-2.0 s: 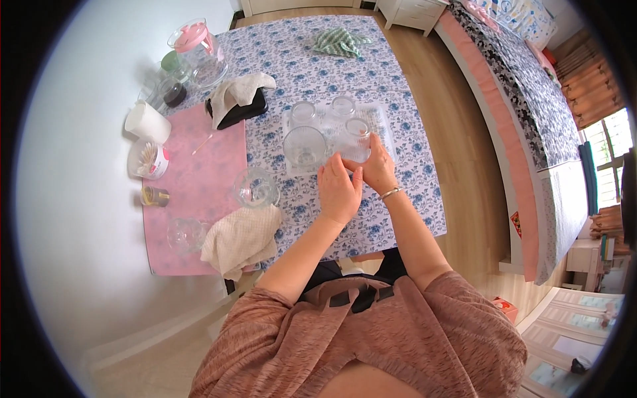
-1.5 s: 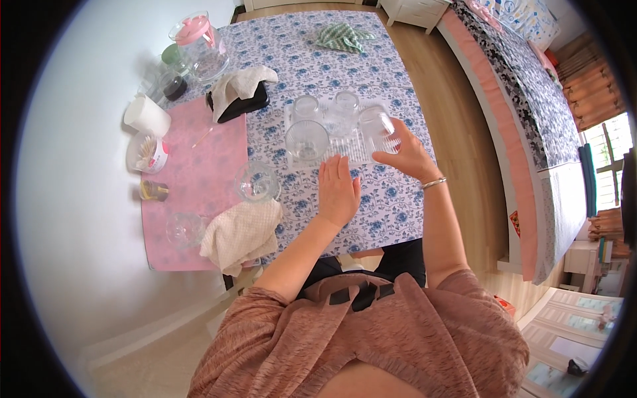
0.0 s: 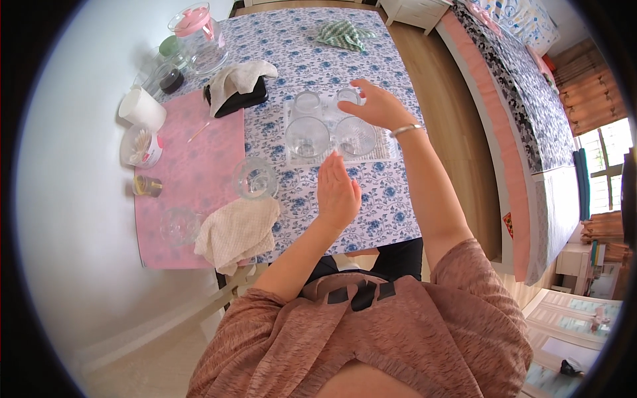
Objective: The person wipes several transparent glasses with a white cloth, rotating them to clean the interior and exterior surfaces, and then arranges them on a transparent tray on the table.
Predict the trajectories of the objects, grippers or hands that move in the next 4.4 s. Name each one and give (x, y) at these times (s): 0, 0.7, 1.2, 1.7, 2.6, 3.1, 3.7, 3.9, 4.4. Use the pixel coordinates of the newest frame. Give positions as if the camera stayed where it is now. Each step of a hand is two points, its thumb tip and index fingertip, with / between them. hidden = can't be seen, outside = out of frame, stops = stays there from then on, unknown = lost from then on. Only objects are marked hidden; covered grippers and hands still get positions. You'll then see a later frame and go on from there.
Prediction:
ribbed clear glass tumbler: (354, 137) (352, 127) (344, 109) (343, 96) stops
ribbed clear glass tumbler: (347, 100) (386, 103) (397, 139) (387, 143) (346, 130) (341, 131) stops
clear footed glass: (256, 179) (256, 179) (256, 179) (256, 179) (256, 179) (256, 179) (256, 179) (257, 176) (346, 181)
left hand: (353, 181)/(341, 155) (360, 169)/(354, 148) (361, 148)/(345, 136) (355, 154)/(345, 134) (345, 180)/(341, 161) (342, 181)/(339, 163) (270, 197)/(233, 185) (275, 187)/(239, 168) (353, 200)/(315, 159)
right hand: (344, 105)/(357, 82) (387, 104)/(404, 90) (410, 139)/(413, 137) (406, 154)/(403, 142) (339, 146)/(349, 114) (334, 151)/(350, 118) (277, 196)/(276, 157) (273, 197)/(272, 155) (327, 205)/(348, 151)

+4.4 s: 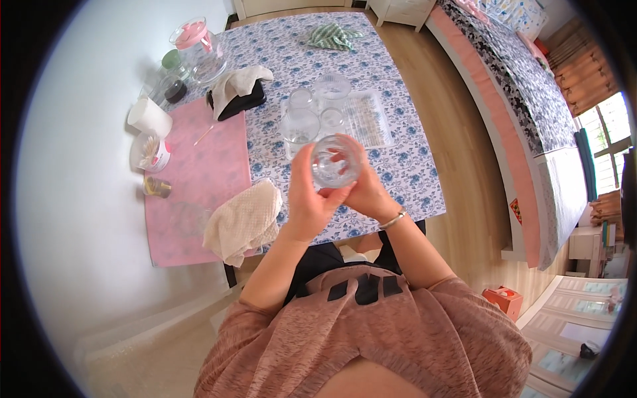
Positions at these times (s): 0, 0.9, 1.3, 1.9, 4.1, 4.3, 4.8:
clear footed glass: (334, 162) (367, 92) stops
clear footed glass: (191, 221) (191, 221) (191, 221) (191, 221) (373, 118) stops
white waffle cloth: (243, 221) (243, 221) (243, 221) (243, 221) (243, 221) (231, 227) (231, 193)
left hand: (344, 181)/(305, 146) (370, 139)/(351, 119) (369, 145)/(355, 123) (305, 200)/(298, 182) (328, 178)/(321, 159) (275, 199)/(269, 183) (228, 185)/(218, 177)
right hand: (322, 190)/(336, 137) (352, 109)/(375, 85) (351, 106)/(375, 83) (357, 135)/(359, 126) (355, 137)/(379, 107) (363, 141)/(384, 112) (393, 158)/(394, 154)

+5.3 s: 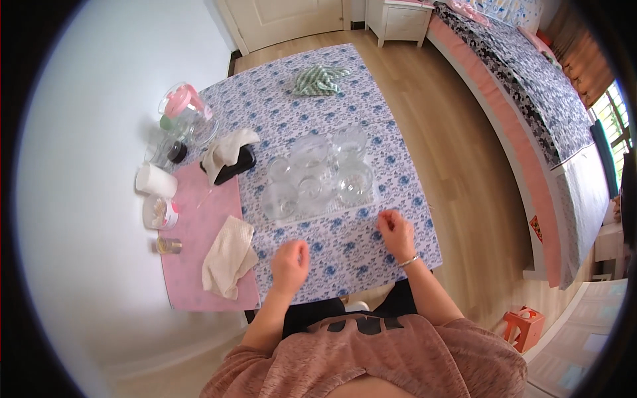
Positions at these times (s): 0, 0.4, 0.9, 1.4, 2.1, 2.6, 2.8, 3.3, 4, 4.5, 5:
green striped cloth: (317, 81) (317, 81) (317, 81) (317, 81) (317, 81) (317, 81) (317, 81) (318, 99) outside outside outside
left hand: (306, 250)/(305, 249) (394, 269)/(393, 265) (397, 258)/(380, 239) (399, 262)/(383, 243) (403, 261)/(389, 248) (409, 250)/(393, 244) (414, 171)/(402, 171) (332, 120)/(313, 117) outside/(404, 1) outside outside
right hand: (380, 220)/(381, 217) (413, 236)/(411, 236) (504, 272)/(501, 273) (507, 242)/(503, 243) (503, 191)/(500, 193) (490, 167)/(487, 170) (492, 149)/(490, 152) (484, 102)/(484, 105) outside outside outside

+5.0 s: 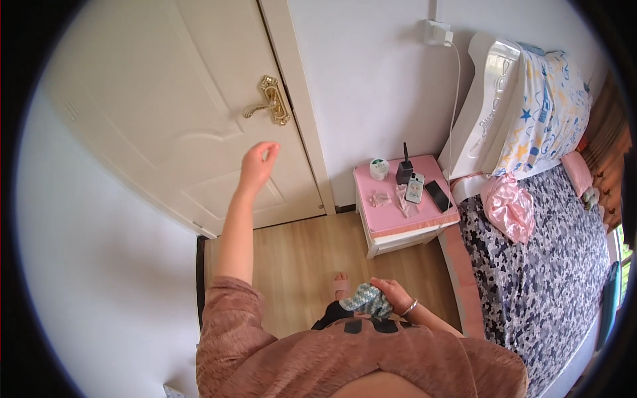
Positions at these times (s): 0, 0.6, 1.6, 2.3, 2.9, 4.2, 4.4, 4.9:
green striped cloth: (367, 300) (349, 236) (304, 196) (218, 285) (180, 335) outside outside outside
cream door with brass handle: (184, 109) (210, 95) (195, 141) (137, 271) (135, 336) (177, 380) stops
left hand: (278, 147)/(278, 146) (260, 112)/(264, 123) (229, 191)/(232, 200) (238, 332)/(239, 328) outside outside outside outside
right hand: (374, 279)/(367, 287) (363, 224)/(355, 232) (308, 205)/(302, 182) (218, 286)/(203, 274) (170, 338)/(160, 328) outside outside outside

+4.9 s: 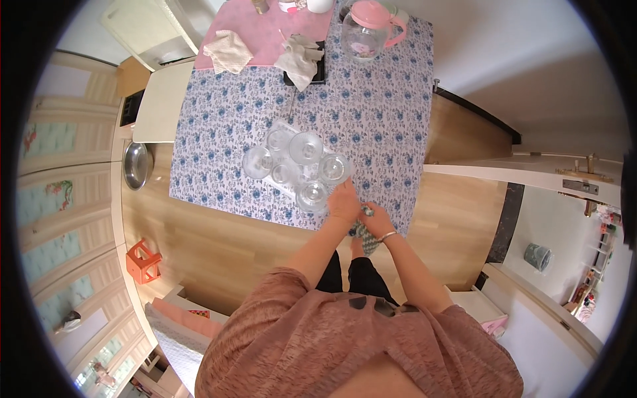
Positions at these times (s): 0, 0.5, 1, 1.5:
ribbed clear glass tumbler: (306, 149) (311, 152) (316, 157) (318, 155)
ribbed clear glass tumbler: (282, 174) (288, 176) (295, 182) (304, 181)
clear footed glass: (333, 168) (339, 171) (345, 173) (350, 167)
clear footed glass: (313, 195) (319, 196) (328, 201) (337, 196)
green striped cloth: (365, 232) (348, 221) (347, 223) (358, 219)
clear plastic tray: (299, 166) (307, 166) (310, 161) (316, 158)
left hand: (352, 193)/(349, 179) (247, 159)/(253, 156) (269, 155)/(268, 156) (274, 158)/(275, 159)
right hand: (356, 213)/(362, 206) (342, 199)/(355, 195) (344, 193)/(353, 190) (352, 190)/(360, 185)

